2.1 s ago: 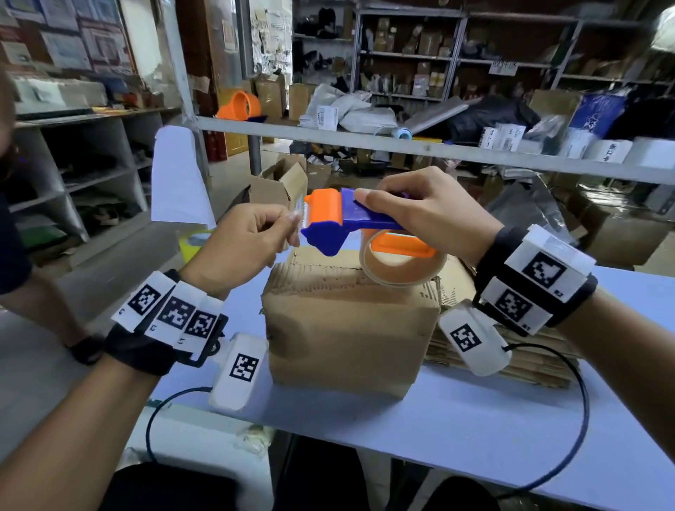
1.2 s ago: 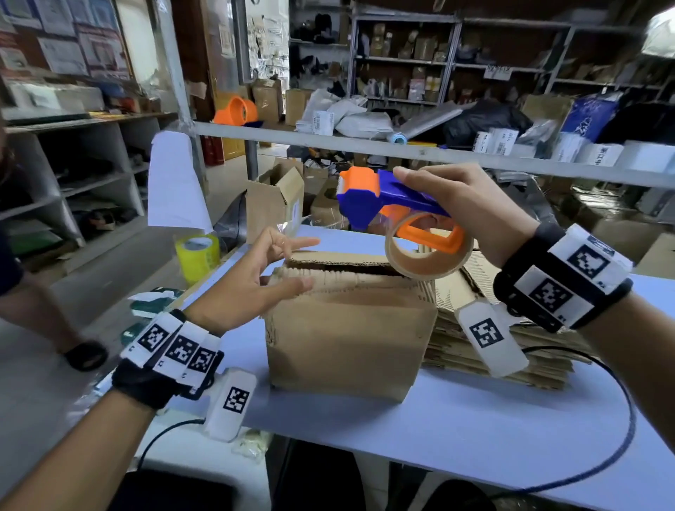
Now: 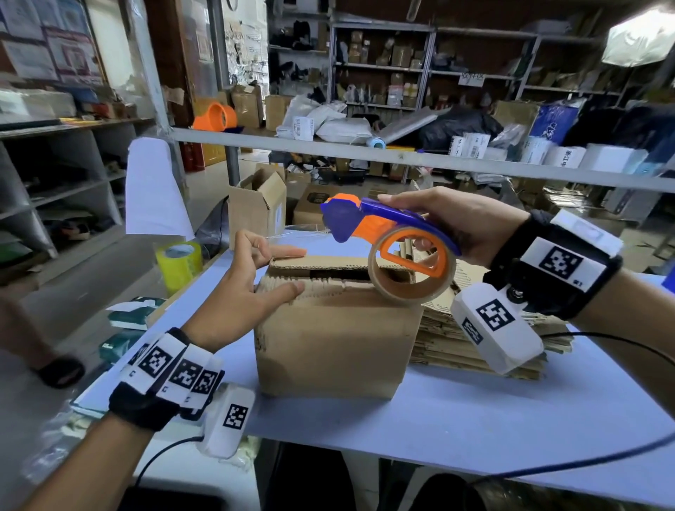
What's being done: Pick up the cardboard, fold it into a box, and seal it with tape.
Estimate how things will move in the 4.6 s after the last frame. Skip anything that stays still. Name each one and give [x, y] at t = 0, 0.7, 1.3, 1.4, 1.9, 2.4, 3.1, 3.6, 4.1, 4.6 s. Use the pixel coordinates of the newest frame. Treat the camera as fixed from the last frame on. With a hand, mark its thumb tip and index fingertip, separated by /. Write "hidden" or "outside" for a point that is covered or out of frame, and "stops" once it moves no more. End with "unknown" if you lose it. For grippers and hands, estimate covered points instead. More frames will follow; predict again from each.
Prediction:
blue and orange tape dispenser: [386, 232] [367, 224] [392, 229] [398, 239] [385, 220] [375, 232] [357, 245] [355, 245] [355, 245] [398, 234]
brown cardboard box: [337, 331] [342, 330] [349, 329] [351, 329] [353, 330] [350, 331] [350, 331] [349, 334] [351, 333] [353, 329]
left hand: [295, 283]/[262, 262] [303, 281]/[263, 262] [309, 270]/[276, 252] [310, 267]/[279, 251] [302, 276]/[272, 254] [258, 255]/[263, 274] [241, 283]/[249, 303] [267, 313]/[271, 331] [292, 258]/[296, 256] [291, 261]/[298, 263]
right hand: [378, 200]/[380, 220] [357, 193]/[370, 222] [375, 191]/[391, 232] [386, 207]/[398, 234] [374, 180]/[373, 212] [367, 188]/[377, 228] [338, 199]/[360, 234] [336, 201]/[360, 232] [334, 203]/[370, 237] [371, 198]/[407, 223]

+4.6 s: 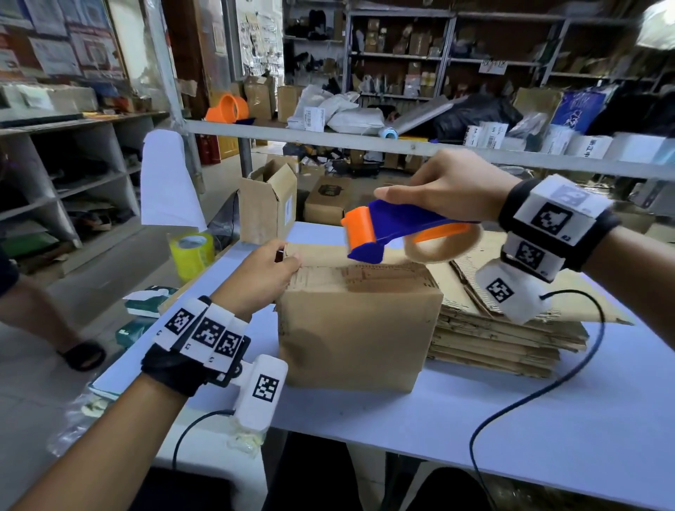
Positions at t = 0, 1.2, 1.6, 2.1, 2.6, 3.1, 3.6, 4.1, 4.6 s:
blue and orange tape dispenser: [403, 225] [568, 295] [512, 315] [478, 311] [470, 357] [457, 381] stops
brown cardboard box: [356, 321] [349, 322] [349, 323] [349, 321] [345, 322] [347, 324] [349, 328] [350, 333] [314, 202]
left hand: [296, 252]/[303, 254] [296, 252]/[309, 252] [295, 249]/[308, 252] [299, 249]/[311, 255] [294, 248]/[304, 249] [293, 246]/[298, 242] [302, 255]/[305, 241] [293, 253]/[308, 268] [249, 214]/[244, 188]
right hand: [376, 189]/[413, 214] [552, 253]/[560, 285] [482, 279]/[524, 302] [448, 283]/[489, 299] [480, 349]/[503, 356] [464, 330]/[478, 332] [395, 270]/[391, 264] [408, 271]/[387, 292] [374, 216]/[395, 189]

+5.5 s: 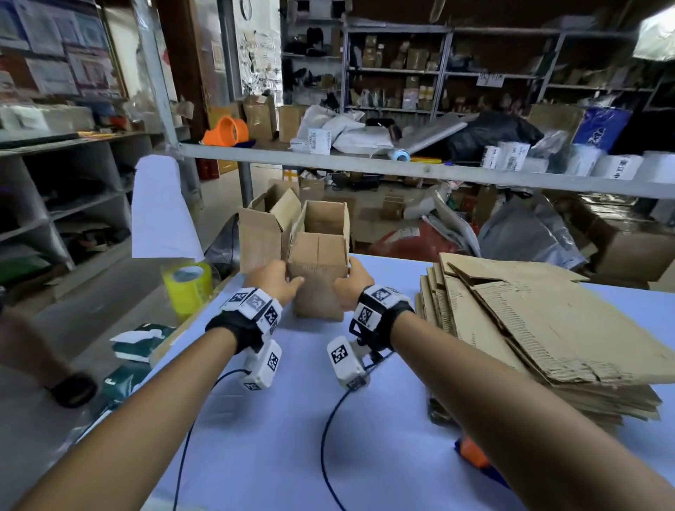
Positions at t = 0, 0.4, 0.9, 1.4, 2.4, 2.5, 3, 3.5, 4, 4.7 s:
brown cardboard box: [320, 259] [310, 233] [318, 225] [329, 251] stops
brown cardboard box, initially flat: [564, 321] [564, 321] [564, 321] [538, 310] [495, 184] [477, 171] [351, 266] [346, 325] [355, 320] [357, 342]
left hand: [301, 278]/[286, 281] [298, 258]/[290, 265] [325, 242]/[321, 245] [502, 309]/[499, 317] [454, 242]/[416, 186] [415, 238]/[403, 189] [286, 235]/[277, 195] [298, 265]/[297, 252] [322, 254]/[297, 245] [337, 298]/[301, 246]
right hand: [336, 282]/[337, 261] [323, 265]/[325, 252] [351, 224]/[360, 217] [595, 284]/[610, 281] [566, 284]/[590, 250] [535, 274]/[576, 239] [462, 207]/[487, 176] [429, 258]/[393, 264] [456, 261]/[418, 261] [424, 279]/[385, 290]

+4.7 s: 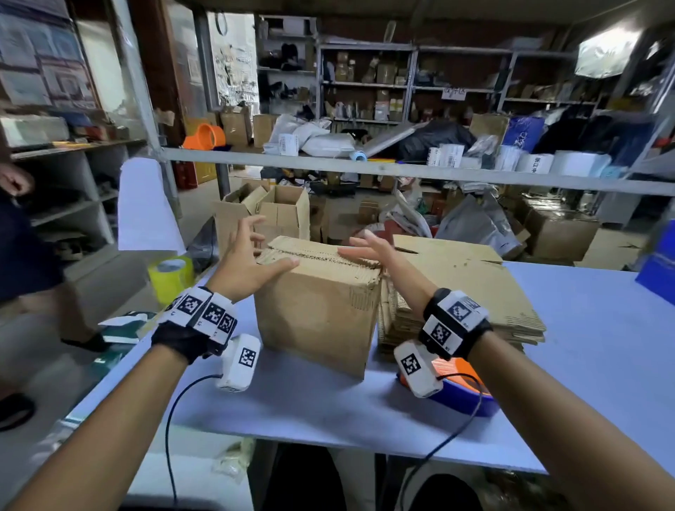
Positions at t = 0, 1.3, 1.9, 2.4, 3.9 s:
blue and orange tape dispenser: [456, 387] [456, 387] [456, 387] [456, 387] [324, 220]
left hand: [298, 260]/[269, 222] [281, 260]/[286, 243] [282, 262]/[289, 244] [279, 262]/[292, 247] [285, 261]/[297, 253]
right hand: [359, 237]/[334, 250] [366, 254]/[358, 260] [366, 257]/[361, 243] [413, 270]/[413, 284] [315, 190]/[325, 211]

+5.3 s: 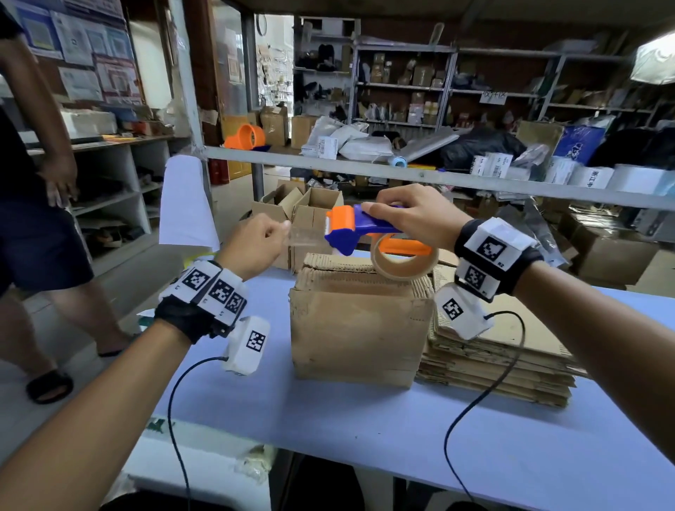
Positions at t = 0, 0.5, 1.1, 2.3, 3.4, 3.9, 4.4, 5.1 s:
blue and orange tape dispenser: [378, 232] [391, 239] [393, 242] [399, 246] [415, 256] [432, 263] [447, 261] [597, 304]
left hand: [287, 220]/[269, 251] [276, 264]/[271, 293] [297, 292]/[308, 299] [316, 261]/[323, 255] [320, 259]/[325, 254] [321, 258]/[326, 254] [322, 258]/[326, 256] [312, 259]/[322, 255]
right hand: [365, 203]/[383, 226] [380, 210]/[392, 231] [382, 209]/[393, 232] [378, 213]/[398, 235] [383, 225]/[404, 239] [395, 227]/[407, 246] [413, 229]/[431, 245] [549, 271]/[565, 290]

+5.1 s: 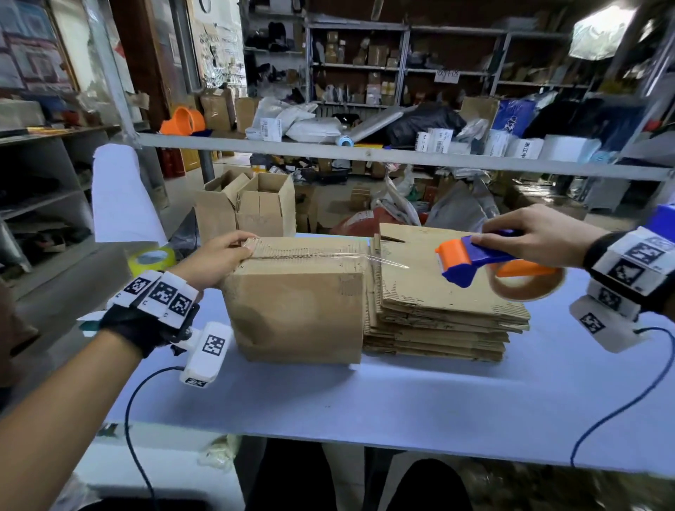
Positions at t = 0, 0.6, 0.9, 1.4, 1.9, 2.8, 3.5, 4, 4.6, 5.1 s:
blue and orange tape dispenser: [494, 260] [403, 312] [377, 314] [355, 327] [373, 373] [388, 368] stops
brown cardboard box, initially flat: [296, 301] [254, 304] [253, 303] [252, 302] [262, 303] [265, 303] [272, 234] [297, 292] [317, 259] [318, 225]
left hand: [251, 243]/[263, 239] [205, 246]/[225, 239] [205, 245]/[225, 238] [205, 245]/[225, 238] [213, 248]/[227, 241] [222, 247]/[237, 261] [216, 202]/[220, 213] [251, 241]/[245, 240] [318, 251]/[316, 234] [315, 221]/[310, 204]
right hand: [473, 237]/[489, 254] [381, 289]/[406, 302] [349, 290]/[375, 302] [346, 311]/[364, 308] [355, 359]/[380, 339] [328, 273]/[314, 279] [346, 202]/[328, 214] [324, 267]/[352, 253] [332, 249]/[352, 251] [319, 218]/[337, 224]

